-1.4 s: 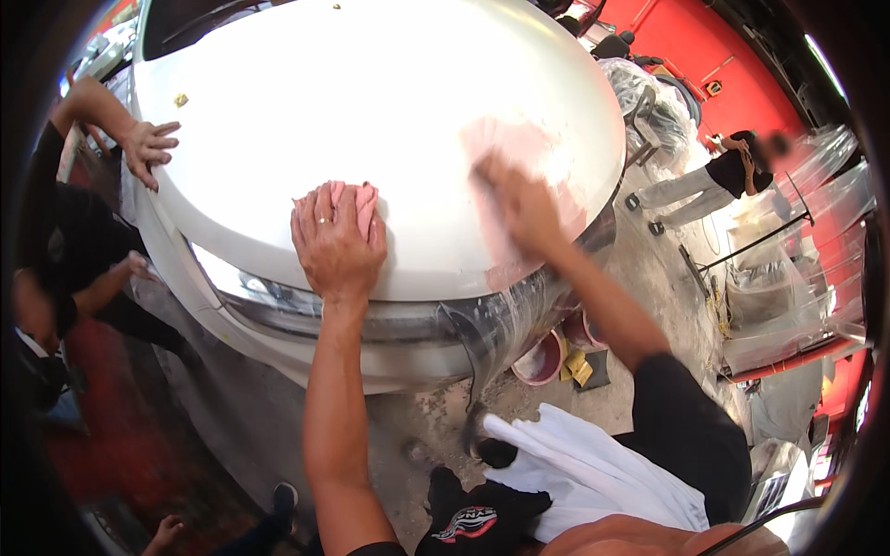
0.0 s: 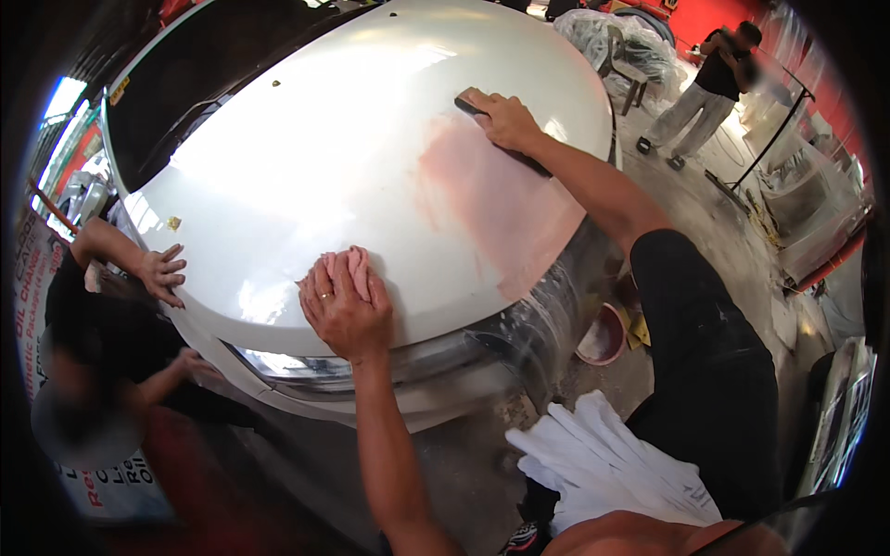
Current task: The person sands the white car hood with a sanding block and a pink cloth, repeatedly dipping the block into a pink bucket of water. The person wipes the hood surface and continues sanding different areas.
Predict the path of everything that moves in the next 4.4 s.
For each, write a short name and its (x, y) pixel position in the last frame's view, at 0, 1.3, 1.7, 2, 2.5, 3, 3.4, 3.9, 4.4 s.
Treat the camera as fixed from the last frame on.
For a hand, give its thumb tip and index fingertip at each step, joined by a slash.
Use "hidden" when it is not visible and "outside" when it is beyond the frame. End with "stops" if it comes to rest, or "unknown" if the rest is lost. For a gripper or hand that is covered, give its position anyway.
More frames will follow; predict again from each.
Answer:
long sanding block: (503, 133) (607, 330) (639, 346) (639, 350) (650, 308) (655, 246) (589, 345) (578, 340) (656, 272)
pink cloth: (345, 275) (391, 181) (541, 170) (365, 328) (561, 171) (619, 253) (562, 342) (555, 346) (636, 246)
left hand: (362, 274)/(341, 253) (401, 166)/(387, 157) (555, 176)/(551, 162) (377, 309)/(356, 307) (570, 179)/(563, 157) (625, 255)/(616, 250) (568, 342)/(558, 339) (550, 336)/(558, 336) (644, 236)/(635, 239)
right hand: (482, 116)/(466, 101) (595, 344)/(589, 317) (636, 348)/(628, 329) (637, 350)/(630, 333) (640, 306)/(632, 288) (649, 223)/(638, 218) (579, 334)/(580, 335) (567, 319)/(562, 328) (648, 250)/(642, 245)

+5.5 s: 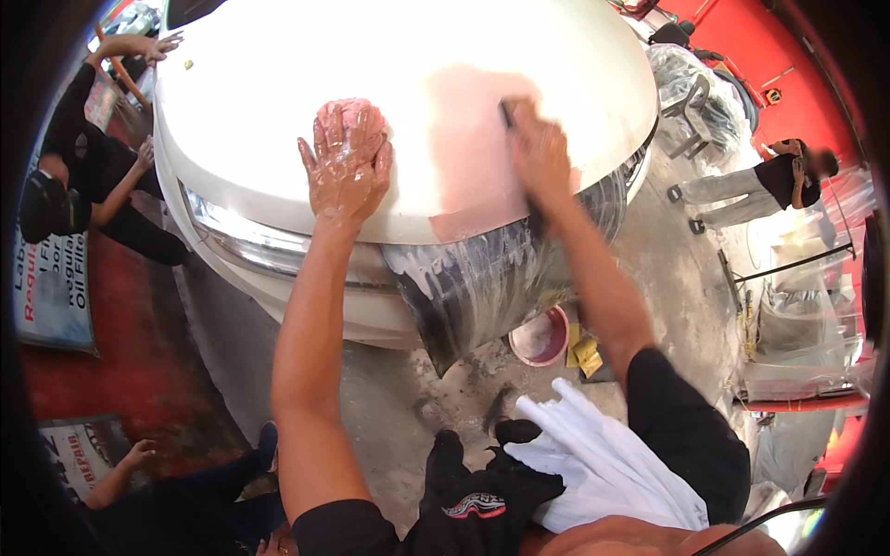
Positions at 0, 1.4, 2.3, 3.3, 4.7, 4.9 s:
long sanding block: (526, 167) (514, 123) (447, 203) (459, 116) (506, 114) (477, 170)
pink cloth: (350, 125) (374, 116) (348, 130) (343, 124) (346, 122) (331, 126)
left hand: (384, 147)/(361, 107) (403, 134)/(385, 97) (377, 145)/(357, 110) (372, 133)/(346, 106) (381, 134)/(355, 102) (397, 141)/(365, 105)
right hand: (508, 141)/(516, 109) (484, 105)/(493, 86) (432, 188)/(419, 159) (434, 96)/(421, 73) (483, 88)/(475, 61) (449, 142)/(455, 116)

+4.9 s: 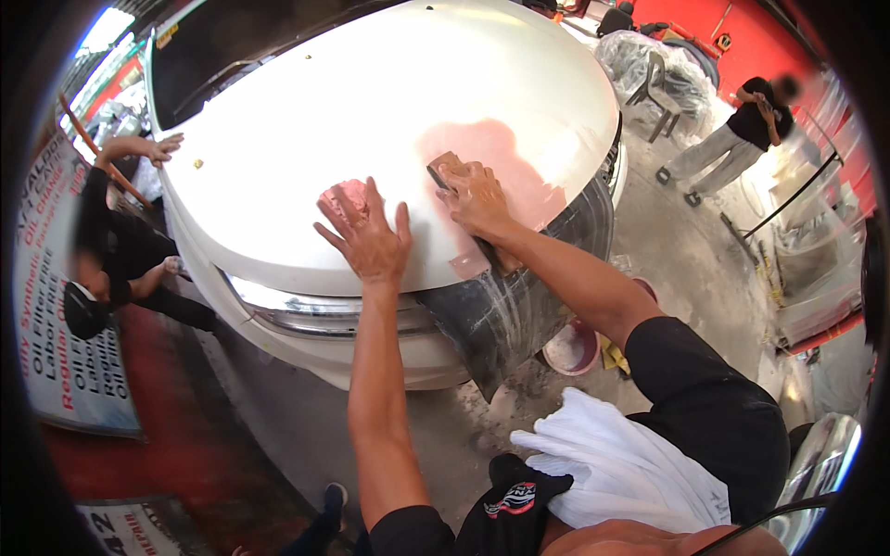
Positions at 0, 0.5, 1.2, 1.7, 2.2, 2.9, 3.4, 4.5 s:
long sanding block: (473, 214) (443, 218) (488, 190) (482, 161) (425, 159) (483, 153) (481, 147) (439, 145)
left hand: (403, 207)/(371, 182) (460, 189)/(431, 168) (484, 181)/(466, 160) (478, 142)/(457, 127) (431, 135)/(410, 124) (483, 138)/(462, 117) (479, 128)/(461, 109) (449, 122)/(423, 105)
right hand: (445, 197)/(444, 174) (524, 123)/(517, 108) (510, 86)/(501, 72) (503, 88)/(493, 72) (505, 91)/(496, 76) stops

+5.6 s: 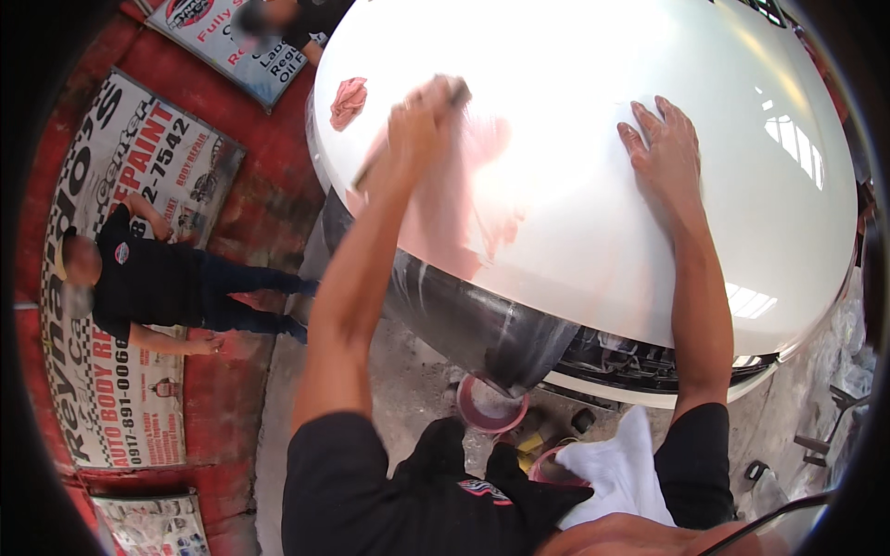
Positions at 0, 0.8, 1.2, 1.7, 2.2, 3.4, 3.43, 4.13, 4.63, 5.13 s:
long sanding block: (407, 133) (475, 189) (492, 204) (417, 97) (463, 179) (381, 227) (353, 214) (340, 191) (458, 259) (390, 184)
left hand: (446, 118)/(450, 86) (503, 175)/(523, 140) (522, 197)/(541, 159) (459, 74)/(464, 61) (495, 169)/(512, 132) (390, 206)/(379, 178) (380, 198)/(368, 173) (363, 170)/(345, 156) (460, 214)/(445, 177) (438, 178)/(424, 138)

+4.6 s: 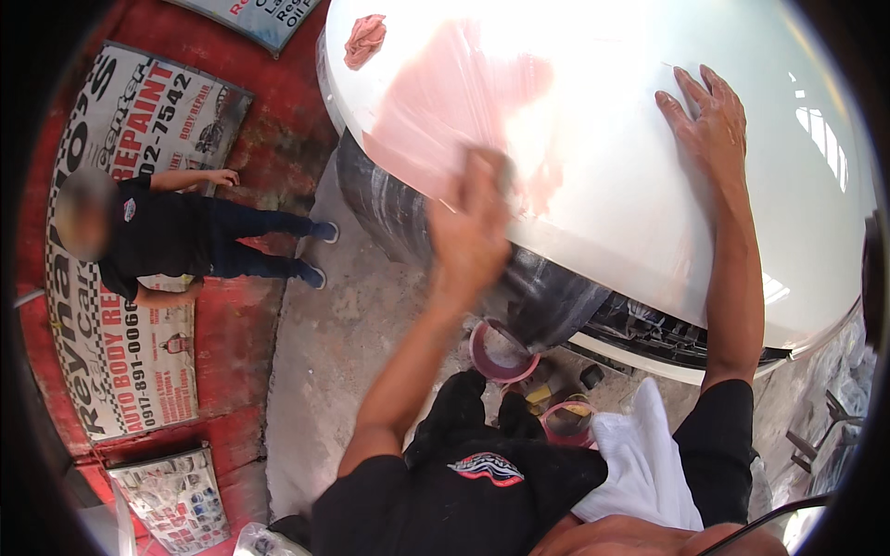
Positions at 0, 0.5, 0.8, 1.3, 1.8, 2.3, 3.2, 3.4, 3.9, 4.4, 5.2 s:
long sanding block: (473, 217) (395, 134) (458, 190) (378, 95) (490, 169) (424, 76) (441, 42) (434, 146) (368, 110) (430, 191) (467, 188)
left hand: (474, 167)/(458, 126) (449, 127)/(433, 84) (478, 149)/(468, 105) (400, 86)/(393, 53) (498, 134)/(515, 95) (478, 72)/(500, 45) (475, 40)/(473, 14) (448, 133)/(454, 100) (388, 91)/(377, 57) (429, 155)/(424, 117) (481, 148)/(491, 109)

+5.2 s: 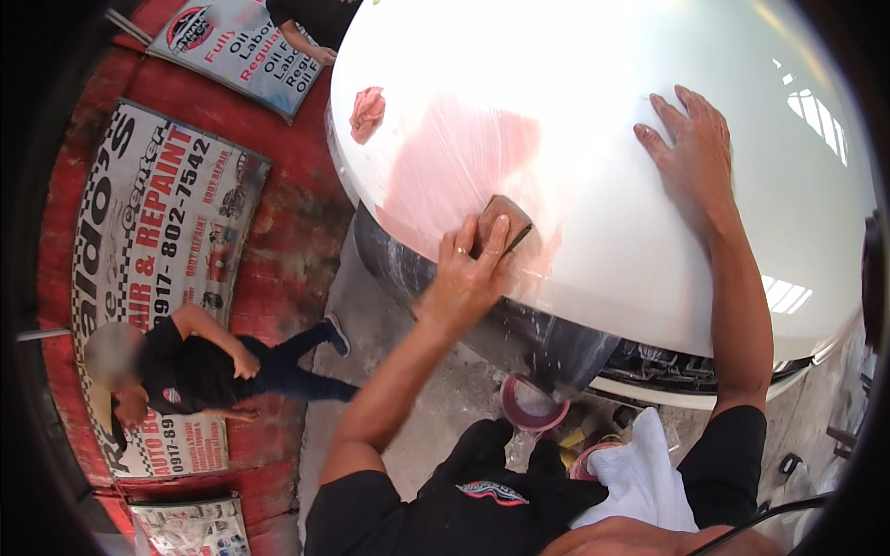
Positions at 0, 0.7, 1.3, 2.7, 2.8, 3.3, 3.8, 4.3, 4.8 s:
long sanding block: (473, 259) (508, 228) (439, 111) (488, 507) (477, 508) (488, 471) (465, 499) (483, 483) (445, 498)
pink cloth: (367, 114) (367, 114) (367, 114) (516, 93) (585, 155) (340, 179) (608, 294) (387, 116) (376, 120)
left hand: (482, 218)/(485, 180) (513, 189)/(522, 148) (469, 83)/(453, 55) (534, 108)/(537, 82) (597, 173)/(604, 132) (367, 181)/(365, 165) (600, 312)/(618, 296) (388, 128)/(373, 100) (566, 60)/(541, 20)
right hand: (644, 126)/(659, 94) (641, 126)/(654, 96) (621, 134)/(639, 101) (466, 493)/(498, 499) (456, 494)/(488, 502) (461, 468)/(512, 474) (442, 490)/(484, 503) (453, 477)/(500, 485) (425, 488)/(466, 500)

